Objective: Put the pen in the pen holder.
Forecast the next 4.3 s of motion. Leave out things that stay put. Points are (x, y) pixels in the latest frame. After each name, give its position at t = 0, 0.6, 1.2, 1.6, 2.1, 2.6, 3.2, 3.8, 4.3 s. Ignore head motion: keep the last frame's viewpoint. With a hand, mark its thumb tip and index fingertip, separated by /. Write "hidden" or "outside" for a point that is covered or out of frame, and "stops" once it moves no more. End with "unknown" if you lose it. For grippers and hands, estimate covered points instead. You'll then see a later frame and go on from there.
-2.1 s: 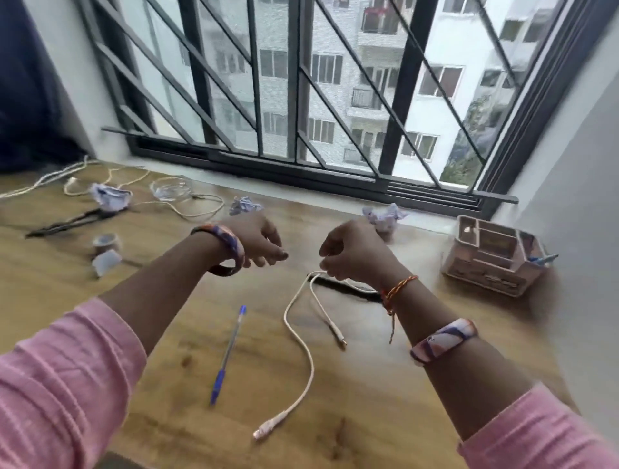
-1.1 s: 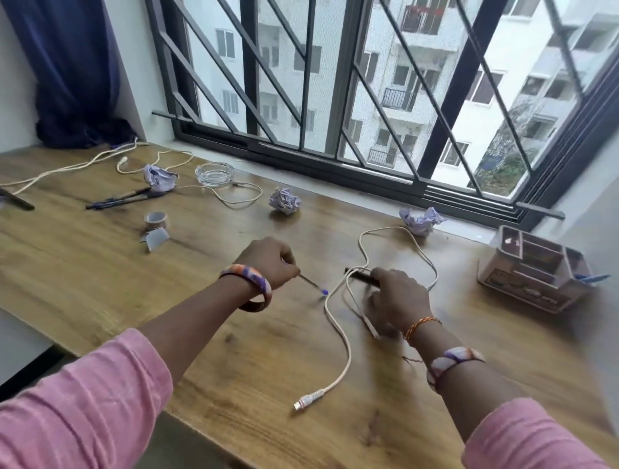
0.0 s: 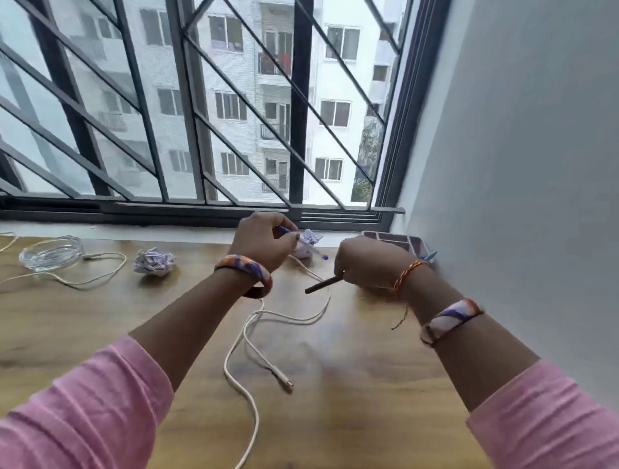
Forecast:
clear ballpoint pen with blue cap: (304, 244) (414, 233) hidden hidden hidden hidden hidden hidden hidden
black pen: (327, 282) (434, 229) hidden hidden hidden hidden hidden hidden hidden
slim dark pen: outside outside outside outside outside outside outside outside (29, 285)
left hand: (295, 234)/(297, 233) (413, 211)/(413, 216) (363, 237)/(361, 235) (174, 298)/(174, 296) outside outside outside outside outside
right hand: (346, 270)/(336, 269) (454, 199)/(440, 196) (382, 231)/(378, 231) (214, 295)/(212, 290) outside outside outside outside (52, 275)/(34, 278)

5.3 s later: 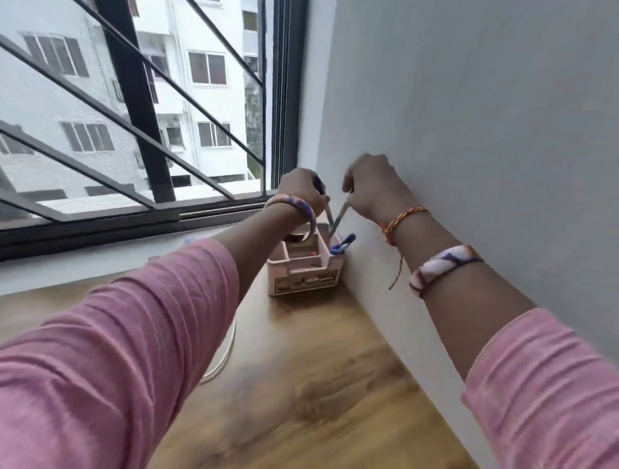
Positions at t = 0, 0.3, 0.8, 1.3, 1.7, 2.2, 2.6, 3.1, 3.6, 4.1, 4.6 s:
black pen: (347, 241) (347, 241) (338, 240) (290, 196) (268, 232) (265, 231) stops
pen with dark blue cap: (327, 210) (321, 226) (321, 226) (321, 226) hidden hidden hidden hidden hidden hidden hidden
left hand: (327, 197)/(325, 194) (319, 220)/(317, 209) (301, 223)/(303, 218) (244, 212)/(258, 208) (214, 220)/(230, 216) (178, 269)/(186, 256) outside unknown
right hand: (355, 192)/(344, 184) (353, 216)/(342, 205) (345, 233)/(342, 223) (312, 162)/(300, 159) (272, 197)/(255, 192) (190, 245)/(184, 235) outside unknown

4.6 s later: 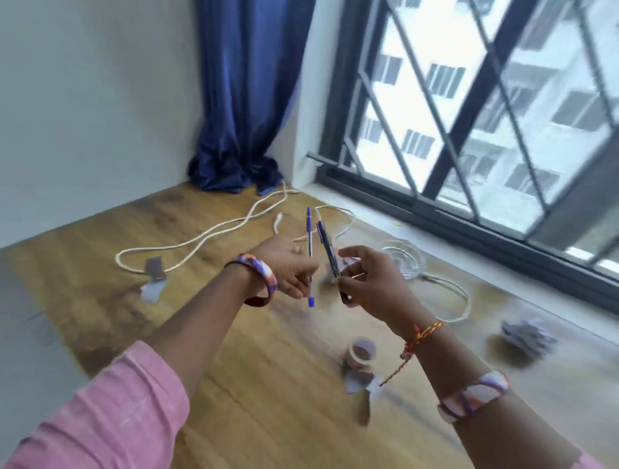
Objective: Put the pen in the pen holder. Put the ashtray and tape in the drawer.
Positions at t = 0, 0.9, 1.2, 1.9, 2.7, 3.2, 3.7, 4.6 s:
clear ballpoint pen with blue cap: (310, 256) outside outside outside hidden hidden hidden hidden
black marker pen: (332, 259) outside outside outside outside outside outside hidden
left hand: (312, 268)/(309, 274) outside outside outside outside outside outside outside/(347, 463)
right hand: (340, 282)/(336, 256) outside outside unknown

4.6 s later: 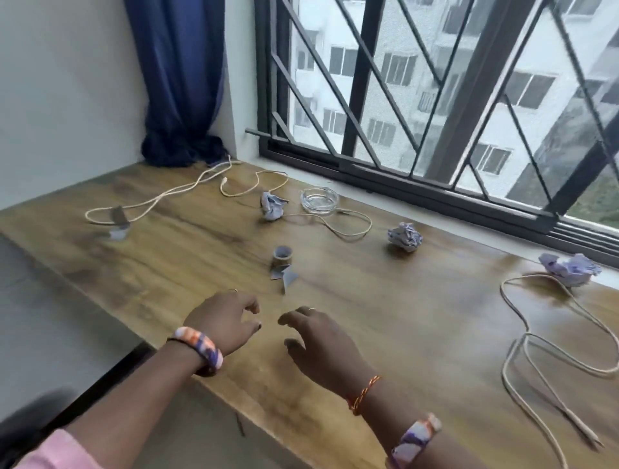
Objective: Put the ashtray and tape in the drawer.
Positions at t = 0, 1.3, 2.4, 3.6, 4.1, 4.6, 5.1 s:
clear glass ashtray: (319, 200) (319, 200) (321, 203) (147, 176) (113, 189) (102, 177) (101, 177)
folded grey paper scrap: (119, 223) (142, 222) (195, 225) stops
left hand: (263, 316)/(261, 305) (153, 233)/(156, 207) (282, 180)/(280, 177) (125, 173)/(123, 174) (92, 182)/(90, 190) (95, 182)/(83, 180) (175, 177)/(183, 173)
right hand: (287, 333)/(276, 312) (166, 236)/(160, 220) (325, 201)/(329, 212) (165, 170)/(168, 181) (140, 188)/(144, 194) (135, 189)/(139, 195) (188, 192)/(192, 197)

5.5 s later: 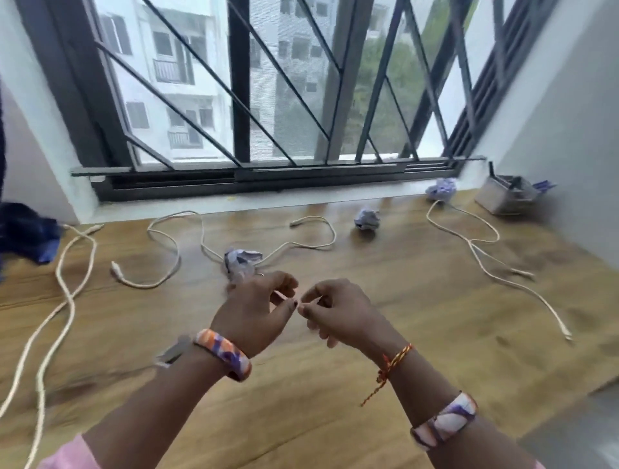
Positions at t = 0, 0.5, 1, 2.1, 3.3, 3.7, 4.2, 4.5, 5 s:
small roll of tape: (319, 304) (319, 304) (223, 392) outside stops
left hand: (294, 298)/(298, 282) (320, 305)/(319, 285) (249, 390)/(228, 383) outside outside unknown
right hand: (301, 305)/(301, 305) (365, 329)/(362, 306) (273, 379)/(260, 360) outside outside unknown

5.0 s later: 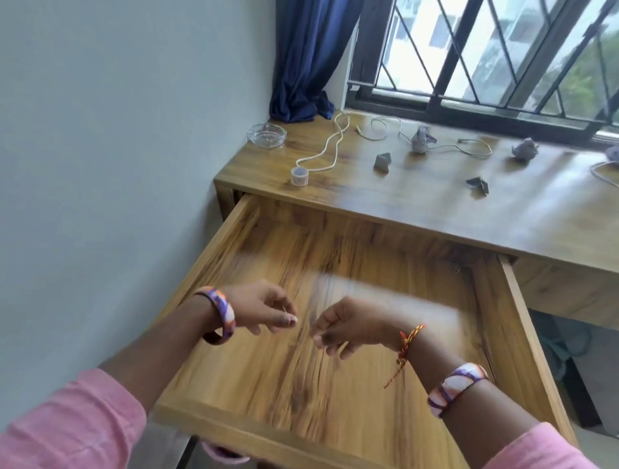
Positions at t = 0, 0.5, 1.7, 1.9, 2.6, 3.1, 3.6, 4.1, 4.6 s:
clear glass ashtray: (267, 135) (267, 135) (253, 225) (254, 266) (202, 362) (199, 373) stops
small roll of tape: (300, 176) (300, 176) (300, 176) (300, 176) (300, 176) (300, 176) (301, 178) (300, 250) (251, 390)
left hand: (296, 321)/(300, 316) (253, 161)/(251, 153) (234, 224)/(232, 227) (231, 255)/(227, 261) (170, 307)/(170, 297) (192, 275)/(179, 277) (300, 184)/(304, 167) (298, 259)/(296, 232) (232, 369)/(243, 372)
right hand: (316, 342)/(310, 341) (272, 167)/(271, 163) (262, 245)/(258, 239) (258, 267)/(271, 243) (220, 354)/(227, 344) (243, 335)/(238, 326) (308, 200)/(308, 193) (308, 238)/(302, 246) (260, 380)/(254, 376)

